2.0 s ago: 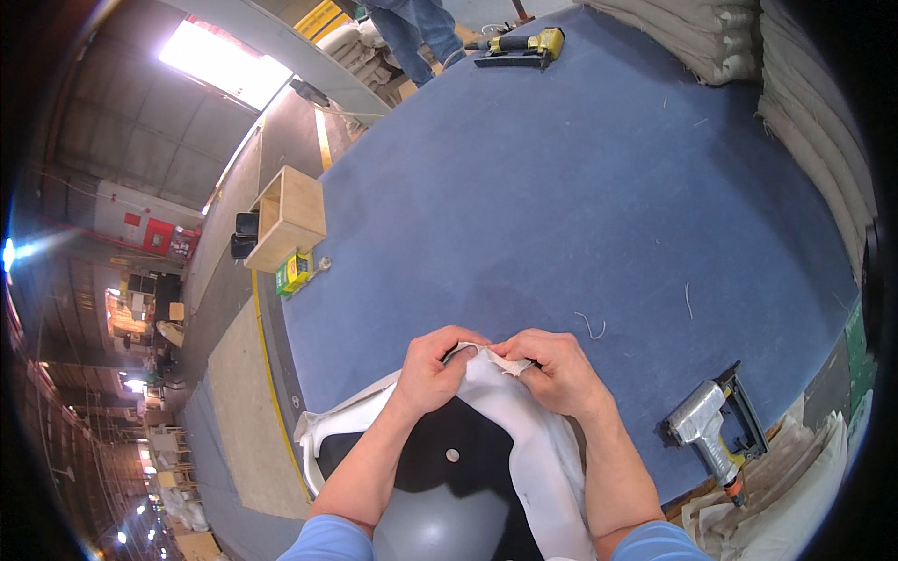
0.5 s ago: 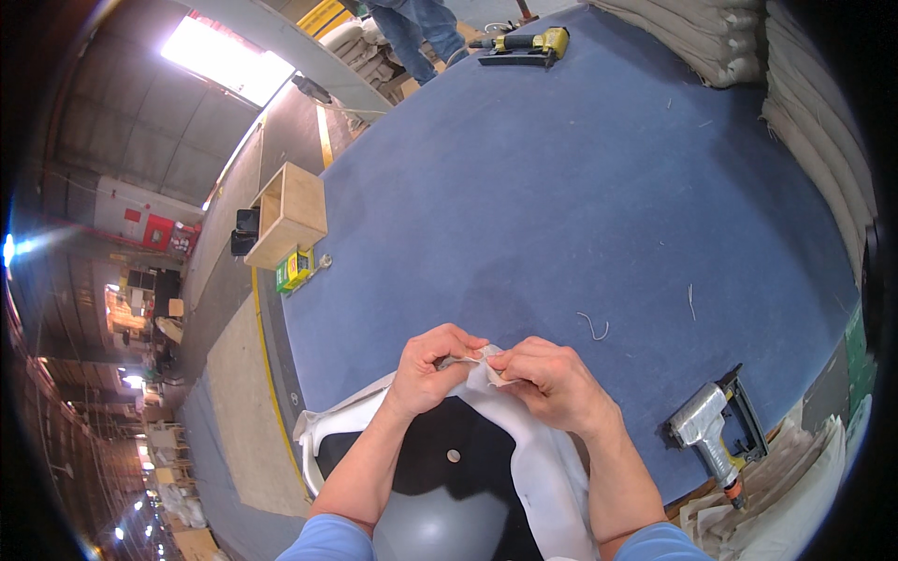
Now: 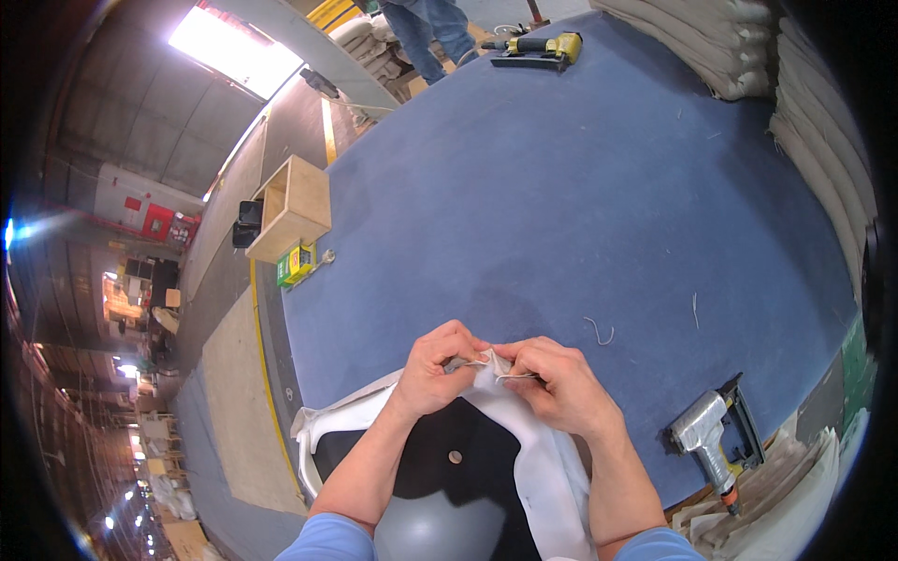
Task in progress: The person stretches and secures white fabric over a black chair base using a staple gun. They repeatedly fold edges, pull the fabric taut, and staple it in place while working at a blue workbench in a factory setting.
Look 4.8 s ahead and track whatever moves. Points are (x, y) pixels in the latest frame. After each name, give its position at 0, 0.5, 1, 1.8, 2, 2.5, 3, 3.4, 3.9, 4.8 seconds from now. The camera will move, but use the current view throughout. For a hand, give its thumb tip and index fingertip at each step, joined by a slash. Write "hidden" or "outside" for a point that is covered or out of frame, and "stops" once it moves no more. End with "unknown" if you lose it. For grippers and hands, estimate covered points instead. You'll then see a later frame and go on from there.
left hand: (468, 368)/(480, 362) (477, 359)/(489, 336) (477, 348)/(489, 342) (473, 355)/(487, 349) (465, 360)/(481, 353) (473, 362)/(478, 358) (469, 365)/(481, 357) (471, 370)/(477, 365) (472, 354)/(495, 346) (501, 357)/(511, 353)
right hand: (511, 380)/(515, 373) (513, 362)/(505, 347) (518, 366)/(504, 352) (530, 374)/(504, 359) (528, 379)/(505, 364) (527, 385)/(506, 376) (522, 386)/(510, 374) (525, 383)/(504, 375) (519, 390)/(498, 382) (499, 401)/(487, 394)

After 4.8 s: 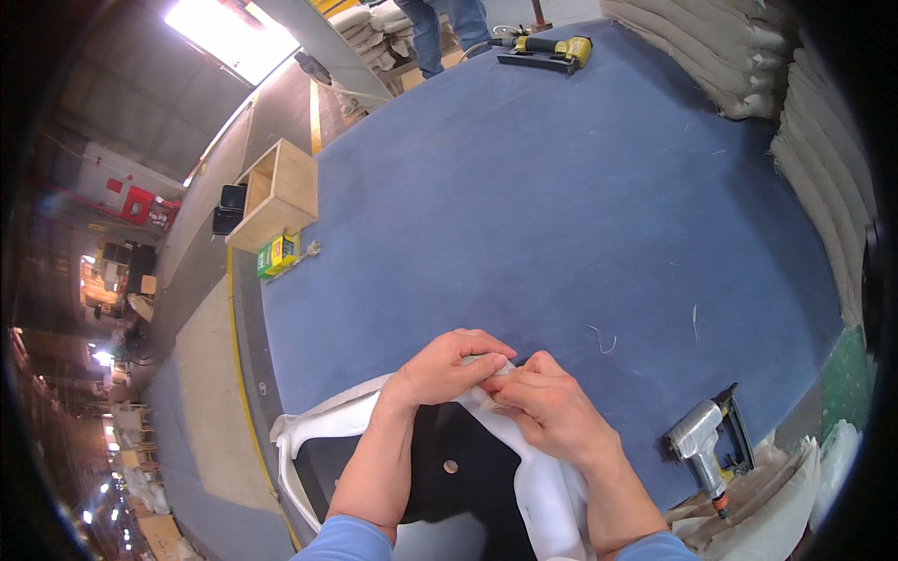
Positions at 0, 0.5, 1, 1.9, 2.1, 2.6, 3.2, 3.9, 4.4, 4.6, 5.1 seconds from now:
black chair seat with white fabric cover: (443, 484) (461, 492) (443, 488) (444, 484) (439, 485) (442, 479) (443, 483) stops
left hand: (504, 360)/(511, 356) (507, 359)/(515, 349) (513, 364)/(521, 341) (510, 379)/(518, 327) (508, 381)/(515, 324) (506, 387)/(502, 316) (496, 380)/(496, 340) (490, 350)/(492, 340) (490, 353)/(492, 344) (490, 355)/(494, 348) (484, 357)/(487, 351)
right hand: (503, 406)/(491, 399) (662, 428)/(667, 417) (600, 393)/(590, 368) (559, 348)/(554, 351) (537, 338)/(528, 339) (525, 319)/(520, 331) (522, 330)/(518, 332) (514, 330)/(508, 333) (514, 339)/(510, 337) (514, 341)/(510, 339) (510, 346)/(507, 344)

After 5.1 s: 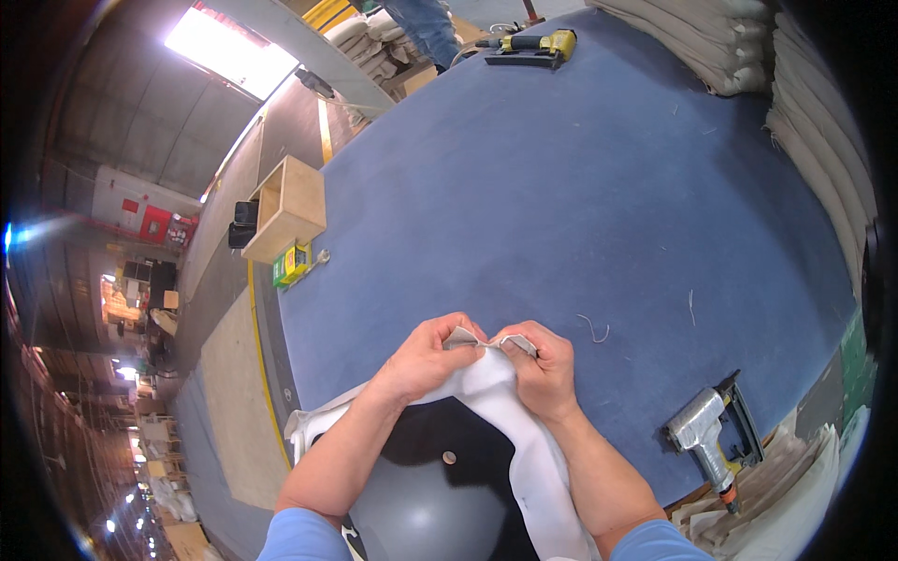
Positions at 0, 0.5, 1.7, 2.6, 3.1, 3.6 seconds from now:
silver pneumatic staple gun: (711, 435) (711, 435) (711, 435) (711, 435) (711, 435) (723, 417)
left hand: (478, 353)/(481, 347) (474, 352)/(482, 347) (472, 358)/(483, 351) (496, 333)/(504, 338) (499, 342)/(509, 339) (503, 355)/(514, 339)
right hand: (501, 341)/(499, 339) (498, 348)/(499, 345) (496, 372)/(494, 366) (488, 386)/(486, 375) (482, 414)/(480, 388) (709, 450)/(726, 437)

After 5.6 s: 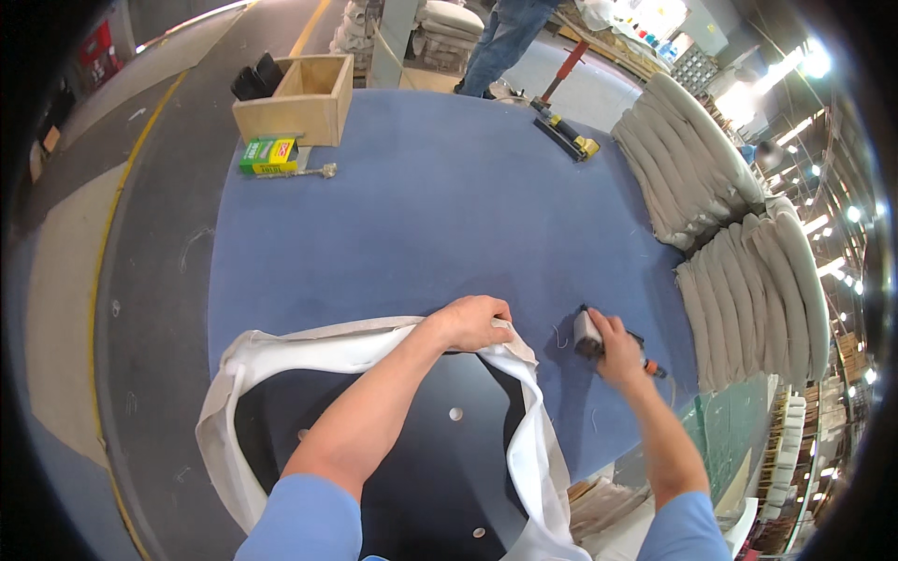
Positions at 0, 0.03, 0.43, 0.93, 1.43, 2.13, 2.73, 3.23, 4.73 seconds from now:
black chair seat with white fabric cover: (393, 452) (391, 450) (386, 471) (392, 463) (392, 483) (409, 490) (400, 477) (399, 473) (403, 469)
silver pneumatic staple gun: (608, 344) (598, 351) (590, 364) stops
left hand: (507, 336)/(503, 324) (508, 336)/(504, 323) (484, 322)/(478, 309) (267, 535)/(272, 523) outside/(293, 560) outside (255, 393)/(235, 352) (280, 346)/(295, 316) (306, 332)/(306, 331)
right hand: (598, 356)/(588, 316) (596, 365)/(590, 324) (566, 466)/(579, 447) (546, 506)/(537, 505) (567, 503)/(559, 503) (600, 493)/(597, 498) (493, 472)/(489, 457) (388, 364)/(370, 331) (434, 303)/(433, 299)

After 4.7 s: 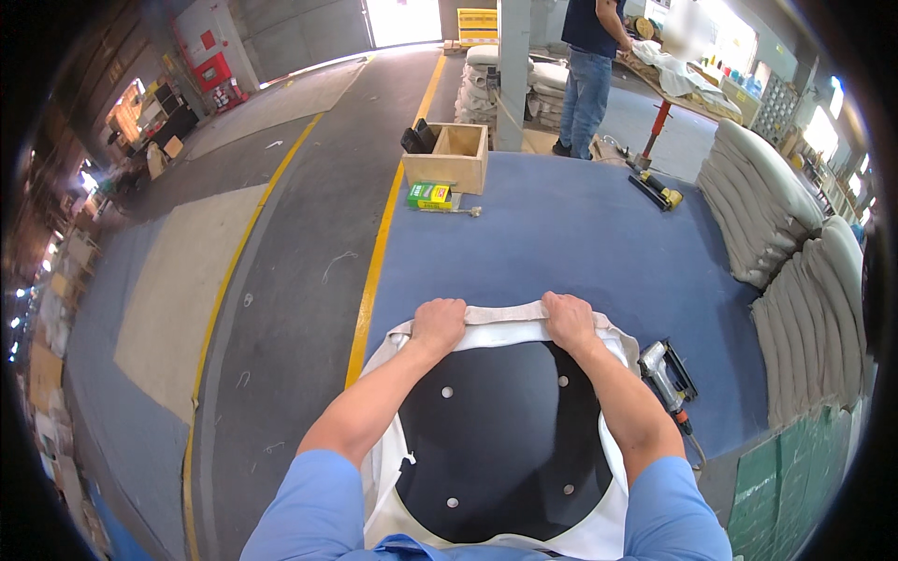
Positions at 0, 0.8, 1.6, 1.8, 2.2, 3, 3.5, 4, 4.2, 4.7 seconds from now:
black chair seat with white fabric cover: (502, 435) (506, 435) (506, 434) (503, 433) (506, 432) (516, 434) (508, 435) (511, 431) (511, 430) (531, 420)
silver pneumatic staple gun: (666, 379) (666, 379) (666, 379) (666, 379) (666, 379) (685, 379) (568, 354) (538, 354) (534, 349) (649, 360)
left hand: (456, 316)/(456, 316) (427, 318)/(425, 317) (457, 328)/(464, 321) (458, 332)/(462, 319) (512, 323)/(504, 324) (522, 332)/(517, 323) (515, 337)/(515, 329) (507, 341)/(514, 332) (495, 343)/(505, 334) (498, 318)/(498, 299)
right hand: (550, 309)/(550, 306) (560, 310)/(554, 308) (532, 327)/(526, 322) (525, 336)/(519, 332) (525, 344)/(520, 338) (677, 370)/(691, 348) (547, 331)/(557, 326) (512, 342)/(543, 319) (505, 341)/(537, 312) (627, 373)/(646, 327)

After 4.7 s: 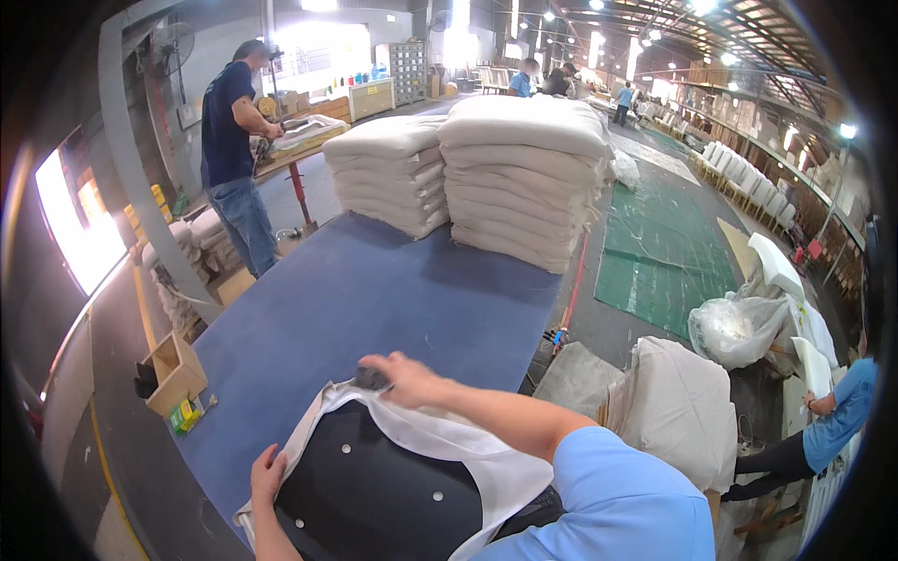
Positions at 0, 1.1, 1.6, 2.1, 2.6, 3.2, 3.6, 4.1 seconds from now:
black chair seat with white fabric cover: (386, 484) (359, 477) (281, 470) (441, 495) (432, 470) (336, 519) (350, 540) (344, 534)
silver pneumatic staple gun: (379, 379) (487, 369) stops
left hand: (285, 453)/(277, 441) (208, 496)/(191, 486) unknown
right hand: (385, 398)/(361, 360) (410, 450)/(413, 423) (288, 387)/(292, 359) (432, 350)/(391, 379) (489, 413)/(486, 387) (352, 426)/(339, 384) (416, 558)/(368, 533) outside

